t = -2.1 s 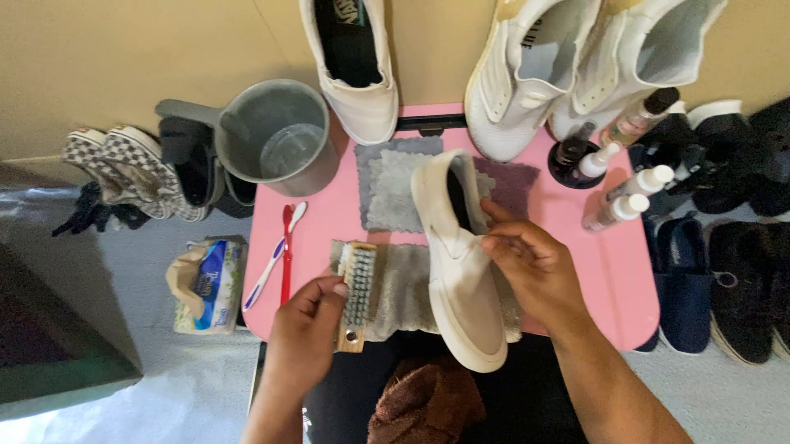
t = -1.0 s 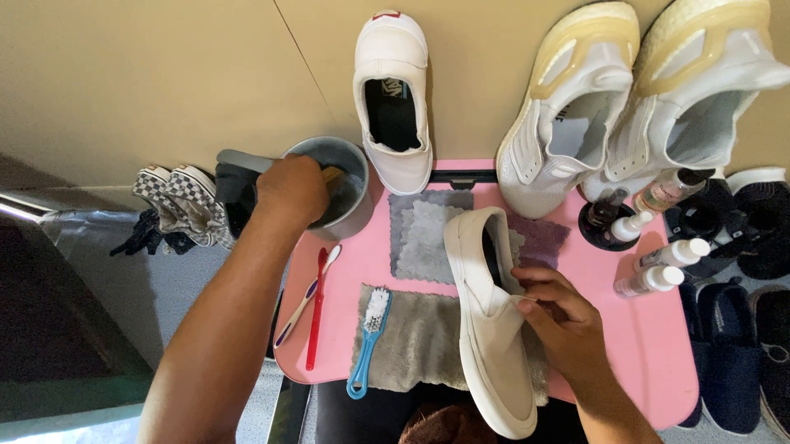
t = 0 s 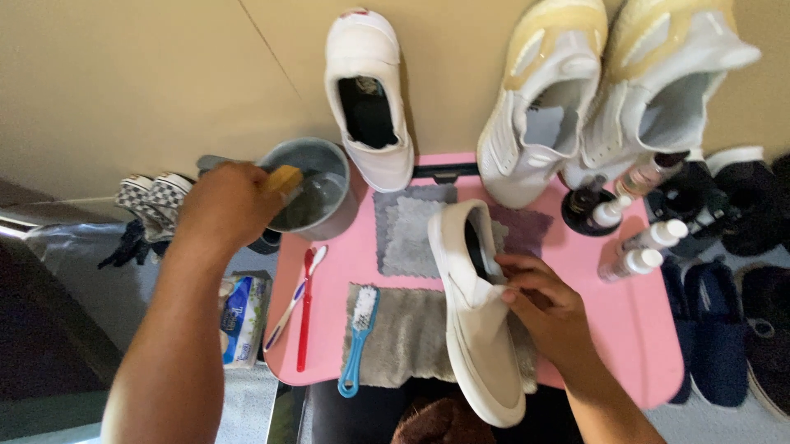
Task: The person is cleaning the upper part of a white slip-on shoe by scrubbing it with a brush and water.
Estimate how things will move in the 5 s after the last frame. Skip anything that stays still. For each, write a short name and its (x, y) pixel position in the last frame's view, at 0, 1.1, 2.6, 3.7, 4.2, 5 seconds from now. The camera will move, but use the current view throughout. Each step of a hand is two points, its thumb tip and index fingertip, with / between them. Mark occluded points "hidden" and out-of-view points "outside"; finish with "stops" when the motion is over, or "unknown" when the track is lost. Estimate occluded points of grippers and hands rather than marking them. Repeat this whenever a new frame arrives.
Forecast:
wooden scrub brush: (281, 184) (268, 230) (442, 339) (437, 324) (423, 316) (424, 304)
left hand: (283, 197)/(267, 202) (268, 242)/(253, 227) (438, 369)/(437, 333) (436, 352)/(431, 319) (423, 345)/(416, 309) (430, 329)/(413, 289)
right hand: (505, 293)/(506, 294) (449, 309)/(457, 295) (464, 295)/(474, 304) (467, 295)/(472, 304) (468, 297)/(477, 309) (470, 294)/(476, 303)

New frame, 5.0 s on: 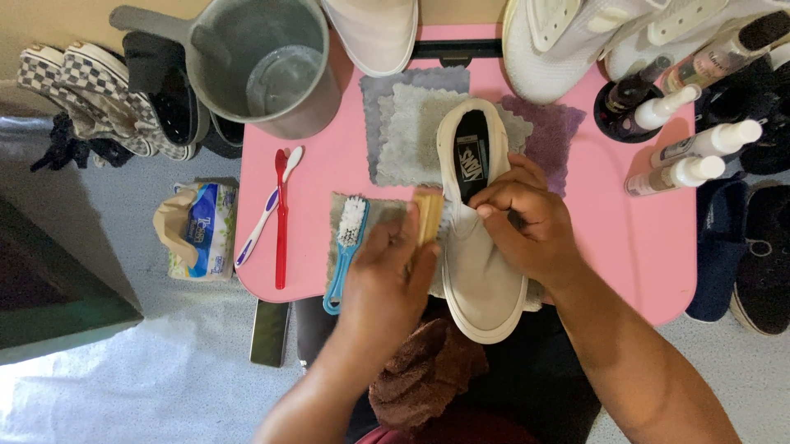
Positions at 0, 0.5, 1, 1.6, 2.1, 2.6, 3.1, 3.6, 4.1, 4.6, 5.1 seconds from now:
wooden scrub brush: (427, 218) (446, 276) (459, 237) (429, 255) (444, 245) (457, 289) (456, 308) (444, 261) (468, 291) (474, 318) (440, 248)
left hand: (433, 248)/(415, 200) (439, 310)/(441, 264) (452, 277)/(452, 235) (417, 285)/(421, 246) (435, 275)/(436, 232) (445, 322)/(452, 273) (441, 342)/(451, 296) (436, 291)/(438, 252) (455, 327)/(467, 280) (462, 344)/(482, 306) (424, 281)/(431, 240)

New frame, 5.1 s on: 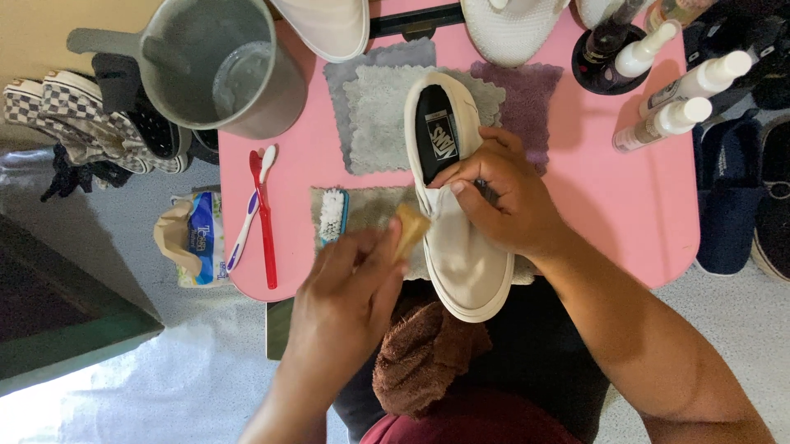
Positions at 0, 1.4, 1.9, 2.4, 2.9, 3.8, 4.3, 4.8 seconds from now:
wooden scrub brush: (409, 232) (429, 295) (435, 270) (437, 265) (474, 318) (455, 293) (459, 296) (420, 261)
left hand: (398, 267)/(396, 225) (426, 334)/(422, 280) (423, 308)/(423, 260) (428, 303)/(426, 255) (457, 359)/(456, 323) (427, 319)/(464, 287) (441, 314)/(464, 289) (412, 285)/(420, 255)

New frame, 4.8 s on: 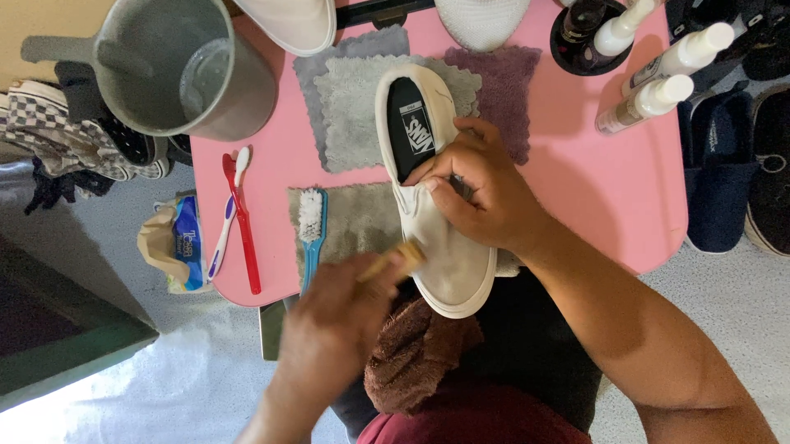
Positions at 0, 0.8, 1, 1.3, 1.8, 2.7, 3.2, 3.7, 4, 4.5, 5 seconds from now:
wooden scrub brush: (397, 261) (388, 240) (374, 223) (399, 284) (384, 246) (403, 280) (272, 240) (282, 244) stops
brown towel: (420, 353) (420, 353) (420, 353) (420, 353) (420, 353) (420, 353) (420, 353) (420, 353) (422, 370) (392, 403) (376, 327)
left hand: (391, 286)/(397, 255) (381, 272)/(378, 233) (372, 251)/(355, 211) (395, 317)/(390, 271) (379, 277)/(373, 240) (397, 312)/(393, 271) (269, 256)/(246, 236) (274, 257)/(250, 231) (410, 339)/(389, 307) (390, 361)/(390, 367) (347, 252)/(350, 232)

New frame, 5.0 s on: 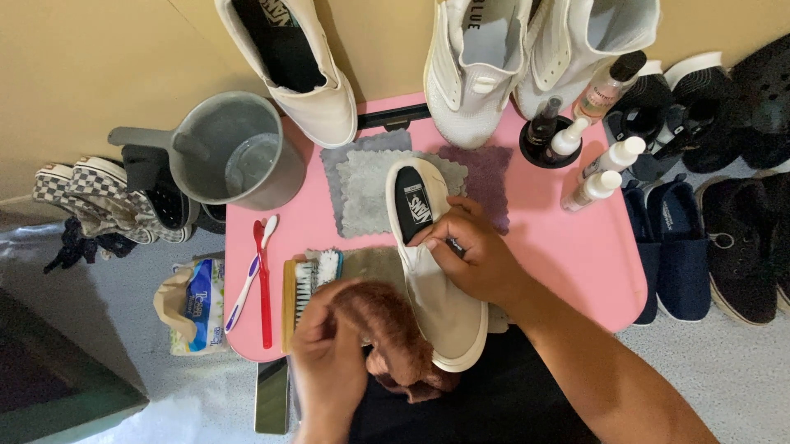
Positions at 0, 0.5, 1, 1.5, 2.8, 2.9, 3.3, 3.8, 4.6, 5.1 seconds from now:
white slip-on shoe: (436, 265) (435, 262) (434, 265) (433, 261) (434, 259) (434, 260) (433, 261) (432, 257) (430, 260) (420, 271)
brown towel: (393, 335) (415, 282) (419, 349) (419, 360) (433, 311) (434, 310) (458, 351) (436, 347) (417, 389) (408, 408)
left hand: (358, 301)/(361, 284) (422, 303)/(424, 265) (398, 341)/(426, 311) (439, 396)/(451, 374) (437, 322)/(444, 286) (441, 324)/(450, 284) (482, 362)/(495, 337) (467, 363)/(468, 340) (431, 420)/(450, 393) outside/(434, 435)
right hand: (430, 241)/(429, 249) (433, 242)/(425, 244) (431, 243)/(422, 247) (428, 240)/(428, 248) (431, 243)/(419, 247) (429, 243)/(418, 248) (427, 243)/(421, 246) (426, 243)/(420, 246) (426, 240)/(423, 245) (415, 254)/(418, 258)

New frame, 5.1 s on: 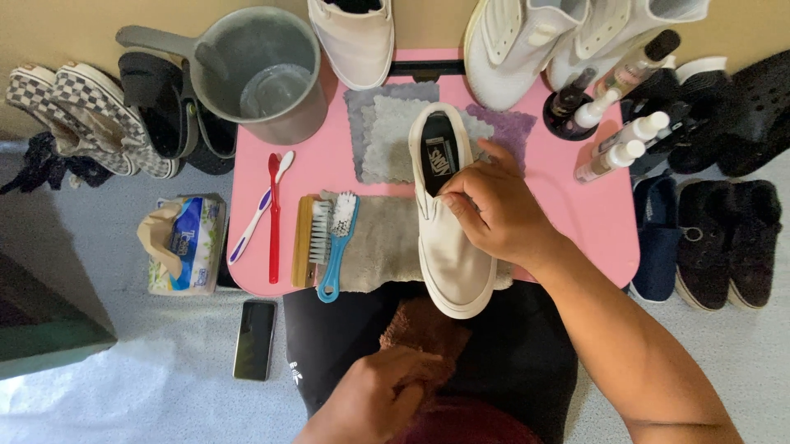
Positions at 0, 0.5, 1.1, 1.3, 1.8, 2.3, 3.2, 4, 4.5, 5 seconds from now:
white slip-on shoe: (451, 213) (456, 255) (469, 231) (475, 228) (469, 226) (479, 232) (436, 266) (460, 222) (456, 216) (455, 236)
brown towel: (423, 343) (419, 364) (422, 308) (448, 278) (445, 269) (446, 358) (483, 373) stops
left hand: (412, 387)/(445, 369) (398, 368)/(393, 375) (369, 260)/(368, 230) (412, 211)/(409, 180) (411, 252)/(425, 219) (437, 376)/(445, 345) (392, 290)/(444, 273) (405, 263)/(391, 226) (457, 232)/(420, 259) (359, 219)/(339, 188)
right hand: (448, 195)/(449, 201) (488, 203)/(503, 189) (484, 237)/(499, 213) (488, 230)/(489, 206) (494, 226)/(494, 211) (522, 244)/(524, 225) (494, 251)/(494, 206) (471, 310)/(516, 237) (468, 302)/(505, 243) (515, 323)/(513, 234)

